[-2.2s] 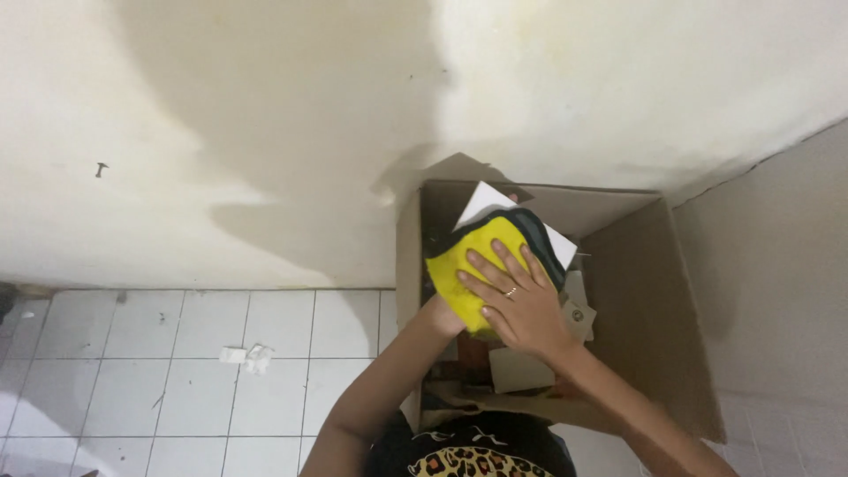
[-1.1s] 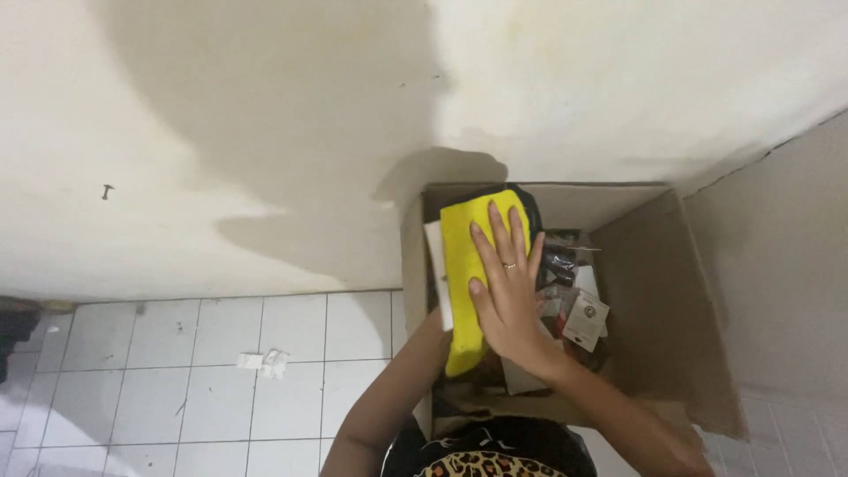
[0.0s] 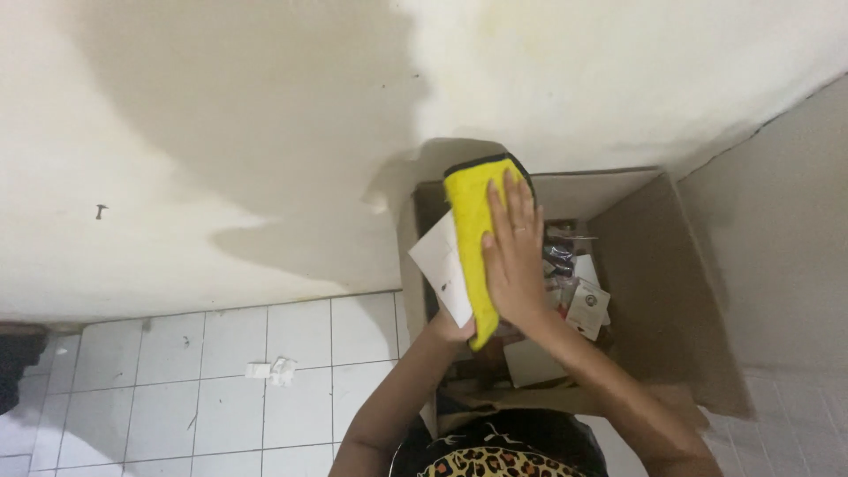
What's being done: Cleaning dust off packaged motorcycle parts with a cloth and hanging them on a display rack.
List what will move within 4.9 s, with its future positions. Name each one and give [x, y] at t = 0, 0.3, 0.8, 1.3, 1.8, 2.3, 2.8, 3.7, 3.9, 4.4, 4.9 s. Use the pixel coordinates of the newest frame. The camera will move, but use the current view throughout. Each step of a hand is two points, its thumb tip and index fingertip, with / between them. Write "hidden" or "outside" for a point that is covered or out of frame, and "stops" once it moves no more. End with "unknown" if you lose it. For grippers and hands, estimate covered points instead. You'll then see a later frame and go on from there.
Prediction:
yellow and grey cleaning cloth: [485, 238] [467, 266] [473, 262] [530, 230] [541, 276] [487, 295] [478, 282] [529, 285] [535, 290] [500, 295] [496, 292]
carded pack of oil seals: [461, 262] [506, 234] [463, 272] [536, 267] [531, 281] [479, 300] [490, 298] [511, 295] [517, 299] [481, 267] hidden
left hand: [437, 276]/[426, 237] [423, 279]/[401, 239] [429, 259]/[457, 225] [568, 316]/[540, 212] [557, 297]/[539, 225] [509, 264]/[510, 217] [511, 275]/[511, 226] [509, 306]/[519, 278] [518, 308]/[535, 297] [472, 283]/[483, 283] [445, 263]/[447, 275]
right hand: [489, 229]/[491, 181] [449, 250]/[438, 203] [461, 245]/[459, 191] [521, 274]/[492, 282] [522, 245]/[520, 215] [466, 279]/[466, 229] [464, 286]/[474, 230] [543, 245]/[548, 247] [562, 238]/[559, 252] [516, 254]/[494, 250] [516, 265]/[518, 254]

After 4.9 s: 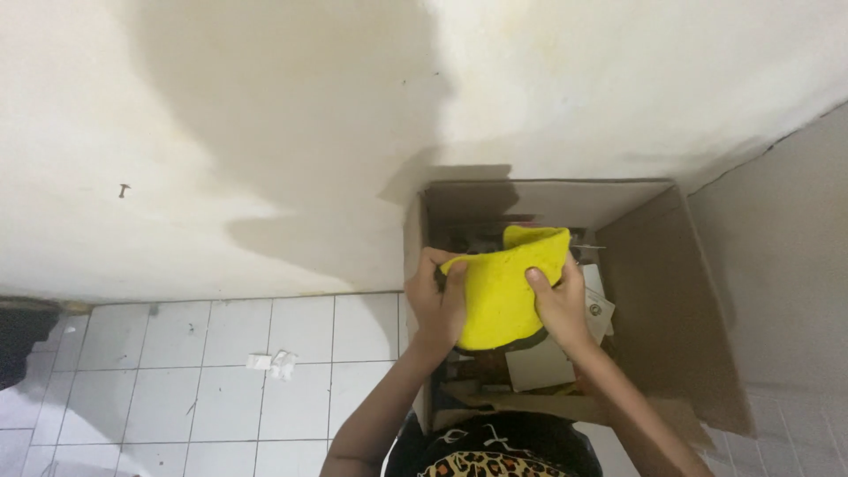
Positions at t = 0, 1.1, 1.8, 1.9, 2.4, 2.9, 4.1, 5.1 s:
yellow and grey cleaning cloth: [506, 291] [522, 314] [505, 297] [512, 273] [534, 308] outside stops
carded pack of oil seals: hidden hidden [496, 264] [513, 265] [578, 300] [617, 435] outside outside
left hand: [458, 258]/[458, 271] [483, 283]/[486, 294] [447, 251]/[496, 245] [456, 259]/[499, 239] [535, 288]/[512, 218] [517, 316]/[522, 300] outside outside
right hand: [527, 267]/[529, 256] [542, 311]/[541, 305] [519, 315]/[523, 251] [498, 305]/[527, 243] [594, 347]/[614, 304] [596, 443]/[609, 460] outside outside

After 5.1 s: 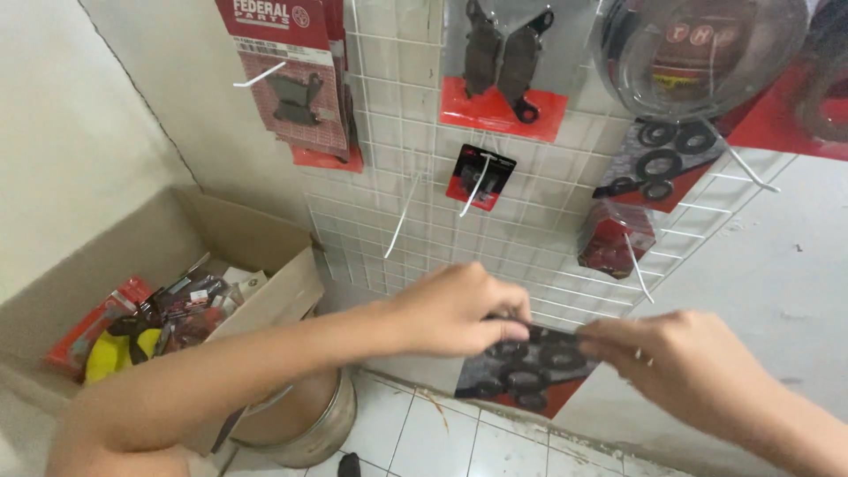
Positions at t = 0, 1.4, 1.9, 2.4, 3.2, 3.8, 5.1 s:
carded pack of oil seals: [527, 367] [568, 146] [533, 114] [577, 139] [587, 141] [568, 115] [494, 146]
left hand: [516, 333]/[516, 330] [543, 95]/[533, 91] [508, 95]/[497, 96] [552, 107]/[544, 125] [560, 105]/[555, 123] [539, 88]/[538, 87] [341, 398]/[336, 398]
right hand: [602, 354]/[591, 347] [613, 79]/[622, 70] [581, 62]/[586, 55] [637, 105]/[640, 104] [697, 82]/[692, 67] [701, 67]/[692, 65] unknown

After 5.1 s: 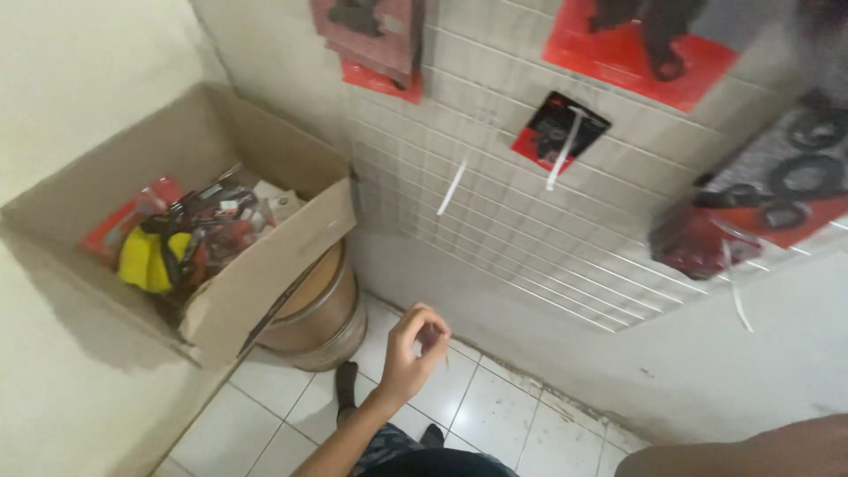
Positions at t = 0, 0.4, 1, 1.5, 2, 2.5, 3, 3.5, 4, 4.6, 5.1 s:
yellow and grey cleaning cloth: [155, 256] [155, 256] [155, 256] [174, 199] [189, 221] [197, 235] [194, 235] [204, 218] [191, 188] [182, 181] [181, 184]
left hand: [449, 339]/[447, 338] [218, 255]/[209, 257] [133, 241]/[132, 246] [94, 216]/[86, 216] [148, 230]/[147, 211] [138, 234]/[135, 222] [156, 235]/[149, 222] [131, 227]/[119, 211] [86, 207]/[76, 199] [100, 167]/[114, 152] [136, 199]/[110, 158]

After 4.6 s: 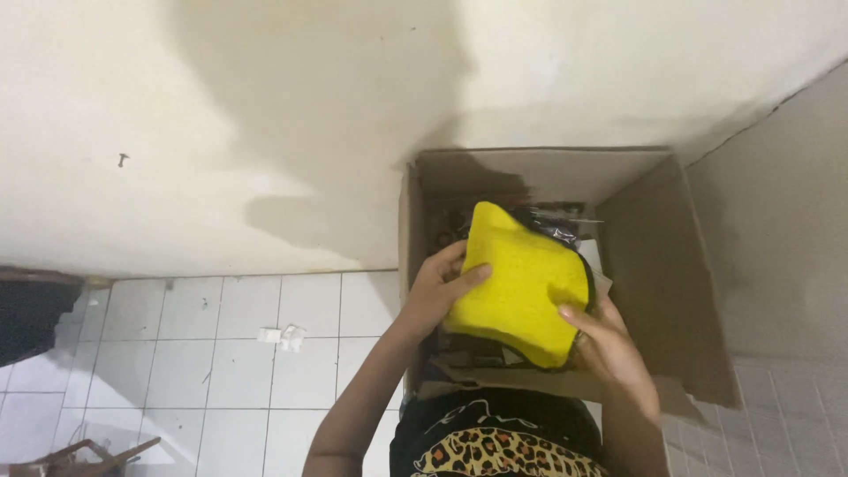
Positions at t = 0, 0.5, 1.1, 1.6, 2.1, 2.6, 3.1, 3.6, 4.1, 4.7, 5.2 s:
yellow and grey cleaning cloth: [522, 285] [522, 289] [533, 313] [510, 284] [509, 309] [518, 278] [479, 271] [514, 309] [528, 309] [517, 283] [517, 285]
left hand: [488, 270]/[487, 245] [495, 301]/[489, 256] [489, 287]/[484, 275] [482, 271]/[473, 244] [506, 287]/[496, 282] [483, 291]/[475, 308] [488, 315]/[489, 279] [486, 323]/[491, 304] [474, 307]/[478, 292] [480, 287]/[479, 260] [491, 308]/[463, 248]
right hand: [557, 309]/[568, 276] [538, 320]/[554, 264] [567, 295]/[572, 292] [551, 330]/[572, 265] [525, 312]/[529, 304] [568, 297]/[577, 302] [502, 302]/[505, 296] [520, 325]/[531, 302] [583, 308]/[610, 285] [552, 305]/[572, 251] [547, 326]/[545, 280]

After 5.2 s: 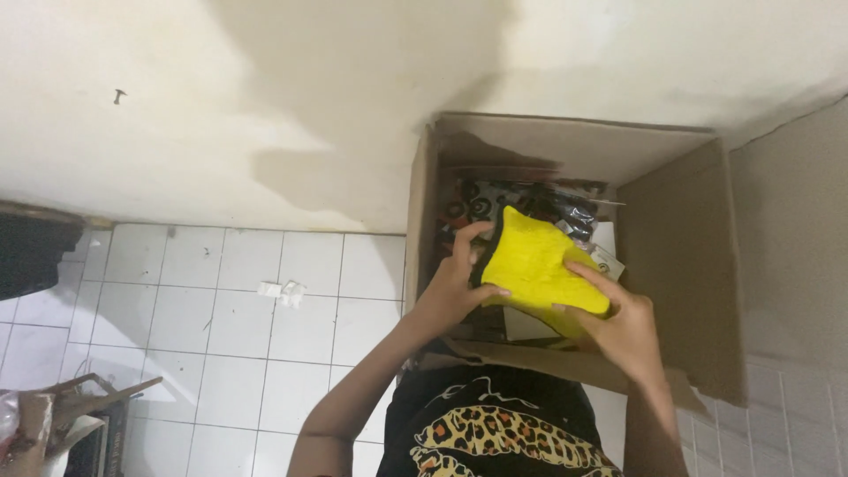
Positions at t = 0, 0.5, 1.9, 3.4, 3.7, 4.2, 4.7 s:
yellow and grey cleaning cloth: [543, 269] [553, 299] [734, 372] [553, 310] [535, 294] [567, 256] [589, 262]
carded pack of oil seals: [477, 208] [477, 208] [500, 203] [593, 267] [587, 267] [578, 296] [586, 310]
left hand: [514, 291]/[489, 225] [525, 282]/[508, 267] [518, 226]/[524, 195] [573, 236]/[598, 245] [562, 227]/[592, 242] [546, 226]/[579, 246] [543, 230]/[576, 250]
right hand: [567, 313]/[571, 265] [607, 280]/[599, 271] [763, 418]/[753, 341] [531, 302]/[537, 287] [527, 287]/[540, 260] [552, 251]/[566, 223] [570, 253]/[585, 228]

